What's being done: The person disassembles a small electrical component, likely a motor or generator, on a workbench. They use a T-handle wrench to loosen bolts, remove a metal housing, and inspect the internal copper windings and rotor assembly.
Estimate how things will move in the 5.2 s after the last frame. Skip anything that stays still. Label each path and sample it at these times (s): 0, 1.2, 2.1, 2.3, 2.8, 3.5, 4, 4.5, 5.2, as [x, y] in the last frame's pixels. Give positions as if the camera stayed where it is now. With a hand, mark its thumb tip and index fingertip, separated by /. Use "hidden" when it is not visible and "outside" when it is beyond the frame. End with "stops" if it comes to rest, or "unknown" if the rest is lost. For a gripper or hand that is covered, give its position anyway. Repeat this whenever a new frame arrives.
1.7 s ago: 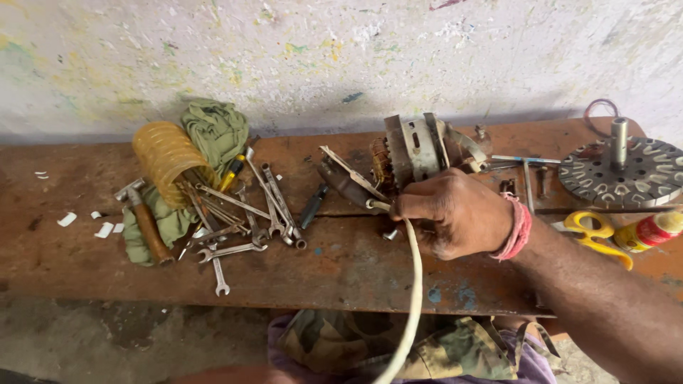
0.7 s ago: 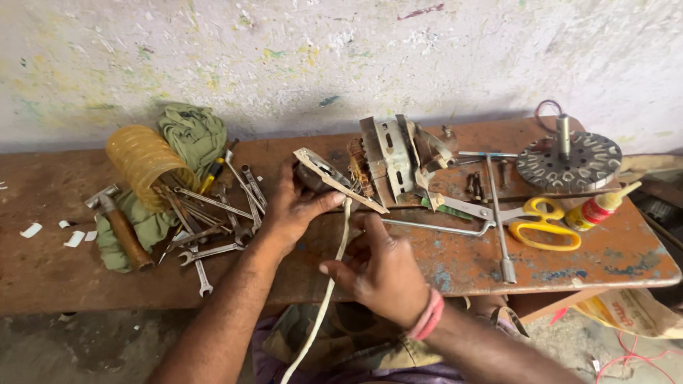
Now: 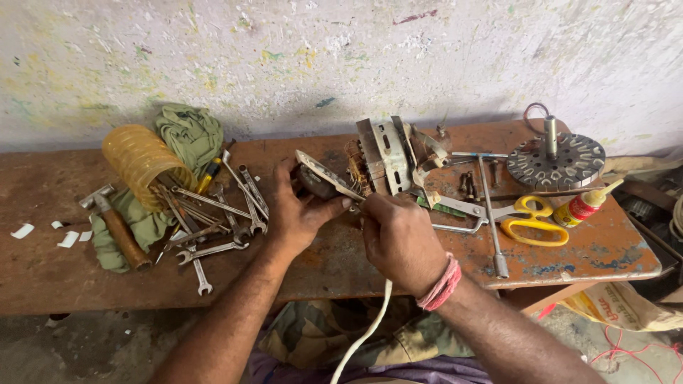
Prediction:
metal motor end cover: [326, 178] [334, 207] [323, 210] [320, 205] [336, 205] [348, 206] [356, 206] [340, 210] [311, 195]
electric motor body with copper windings: [393, 158] [393, 158] [379, 169] [377, 170] [394, 164] [397, 159] stops
white cable with blue taped end: [384, 301] [380, 303] [351, 286] [351, 286] [351, 286] [351, 286] [411, 288] [379, 303] [353, 290]
left hand: [346, 203]/[302, 160] [336, 245]/[313, 204] [329, 258]/[302, 210] [332, 255]/[310, 201] [339, 266]/[320, 210] [352, 262]/[322, 189] [337, 234]/[347, 224] [330, 240]/[340, 233] [300, 217]/[315, 217]
right hand: [369, 216]/[367, 216] [370, 276]/[370, 266] [362, 203]/[342, 154] [357, 201]/[345, 154] [396, 193]/[352, 152] [354, 286]/[378, 261] [410, 291]/[408, 268] [367, 254]/[371, 249] [344, 239]/[346, 231]

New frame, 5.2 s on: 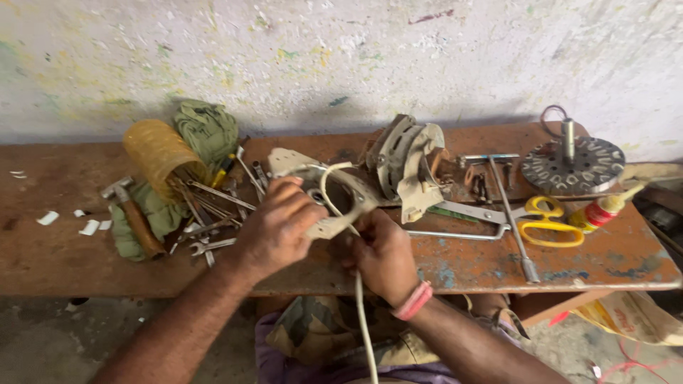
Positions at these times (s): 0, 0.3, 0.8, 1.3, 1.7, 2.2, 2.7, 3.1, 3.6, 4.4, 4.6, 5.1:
metal motor end cover: [320, 194] [295, 177] [306, 169] [286, 156] stops
white cable with blue taped end: [359, 288] [345, 267] [340, 231] [326, 239] stops
hammer with wooden handle: [134, 217] [134, 217] [134, 217] [134, 217] [134, 223] [128, 228] [155, 219] [332, 161] [478, 129] [466, 138] [465, 139] [472, 156]
left hand: [309, 215]/[323, 216] [283, 204]/[295, 195] [291, 192]/[302, 184] [217, 181]/[213, 142] [130, 197]/[100, 208] [146, 194]/[107, 183] [109, 150]/[51, 125] [323, 134]/[325, 97] [378, 126]/[375, 126] [396, 123]/[390, 150] [398, 122]/[395, 141] [410, 130]/[390, 113]
right hand: [351, 238]/[354, 230] [339, 267]/[344, 253] [325, 221]/[332, 218] [463, 157]/[465, 154] [450, 177]/[461, 157] [444, 175]/[458, 154] [446, 178]/[458, 159] [390, 241]/[408, 188] [461, 159]/[472, 157] [452, 167]/[461, 174] [451, 168]/[460, 175] [461, 177]/[462, 181]

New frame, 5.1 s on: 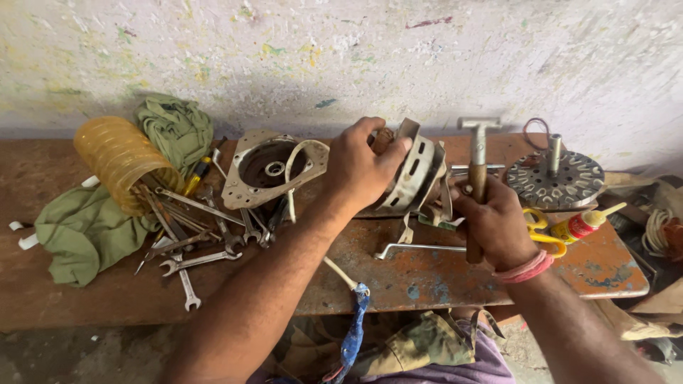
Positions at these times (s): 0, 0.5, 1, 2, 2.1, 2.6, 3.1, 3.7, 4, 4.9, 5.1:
hammer with wooden handle: [477, 174] [475, 186] [473, 184] [449, 182] [451, 180] [443, 177] [447, 170] [468, 166] [462, 160] [496, 181] [494, 183]
left hand: [406, 141]/[382, 121] [380, 217]/[387, 131] [387, 234]/[409, 121] [418, 219]/[397, 116] [418, 219]/[397, 114] [420, 218]/[393, 109] [418, 220]/[394, 112] [415, 216]/[394, 114] [415, 217]/[395, 116] [409, 203]/[388, 115] [403, 200]/[389, 127]
right hand: [453, 190]/[454, 194] [456, 203]/[457, 198] [468, 205]/[464, 197] [512, 206]/[473, 168] [507, 212]/[470, 173] [507, 200]/[474, 169] [515, 189]/[474, 165] [513, 197]/[475, 162] [502, 195]/[470, 157] [494, 193]/[484, 177] [497, 199]/[490, 180]

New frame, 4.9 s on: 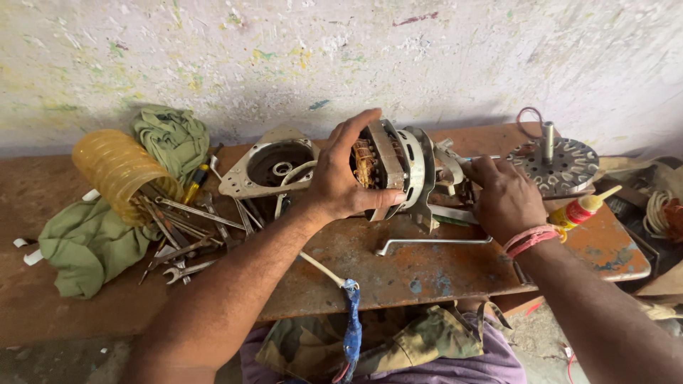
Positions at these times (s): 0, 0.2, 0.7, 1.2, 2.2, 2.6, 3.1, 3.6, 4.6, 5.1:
hammer with wooden handle: [477, 171] [476, 173] [503, 193] stops
left hand: [400, 198]/[374, 112] [393, 195]/[377, 123] [393, 193]/[375, 123] [396, 196]/[376, 115] [392, 197]/[381, 121] [390, 189]/[376, 119] [389, 190]/[380, 122] [391, 195]/[390, 135] [389, 187]/[384, 137] [381, 190]/[382, 140]
right hand: [486, 183]/[476, 168] [490, 189]/[482, 170] [453, 144]/[430, 150] [444, 152]/[421, 149] [474, 150]/[448, 149] [472, 150]/[452, 151] [474, 150]/[457, 158] [475, 153]/[459, 160] [474, 149]/[451, 154] [469, 151]/[457, 161]

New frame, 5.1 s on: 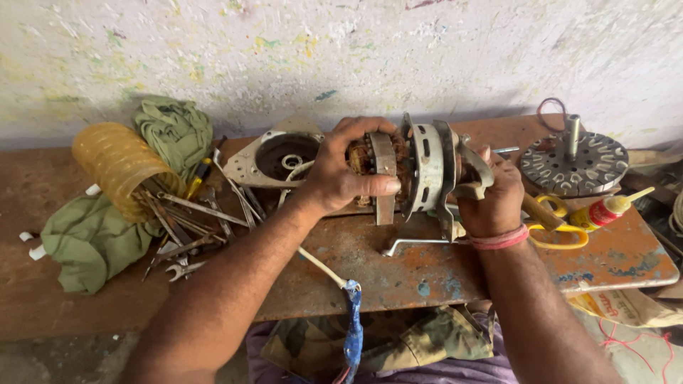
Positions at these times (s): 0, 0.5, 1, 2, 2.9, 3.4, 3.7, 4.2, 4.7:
electric motor body with copper windings: [413, 169] [411, 171] [415, 168] [397, 157] [398, 156] [399, 154] [399, 155] [393, 156] [390, 157]
left hand: [391, 189]/[392, 134] [387, 190]/[392, 135] [392, 190]/[394, 131] [403, 195]/[389, 91] [373, 169]/[365, 157] [372, 168]/[368, 160] [374, 167]/[367, 162] [328, 138]/[317, 139] [279, 172]/[277, 164]
right hand: [486, 147]/[472, 158] [485, 149]/[469, 156] [487, 148]/[468, 149] [435, 177]/[436, 140] [442, 163]/[441, 137] stops

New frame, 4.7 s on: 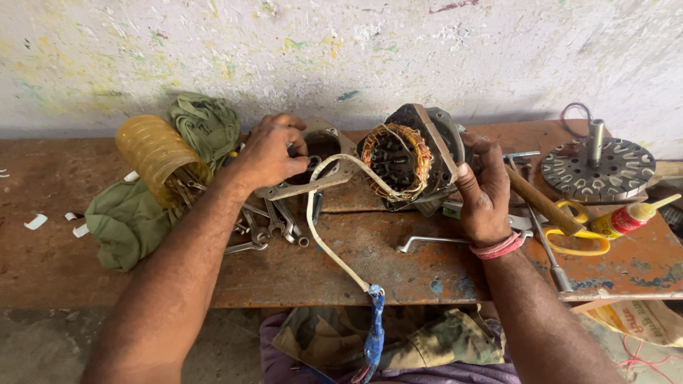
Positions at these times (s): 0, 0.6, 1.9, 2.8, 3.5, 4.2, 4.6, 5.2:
left hand: [303, 168]/[302, 160] [311, 132]/[311, 118] [393, 153]/[386, 128] [392, 183]/[379, 147] [390, 186]/[379, 153] [383, 192]/[369, 151] [379, 182]/[366, 145] [382, 176]/[364, 132]
right hand: [457, 166]/[462, 141] [459, 165]/[462, 141] [428, 202]/[462, 178] [434, 191]/[457, 148] [437, 192]/[461, 155] [418, 192]/[449, 166] [426, 188]/[451, 153] [425, 179]/[449, 147]

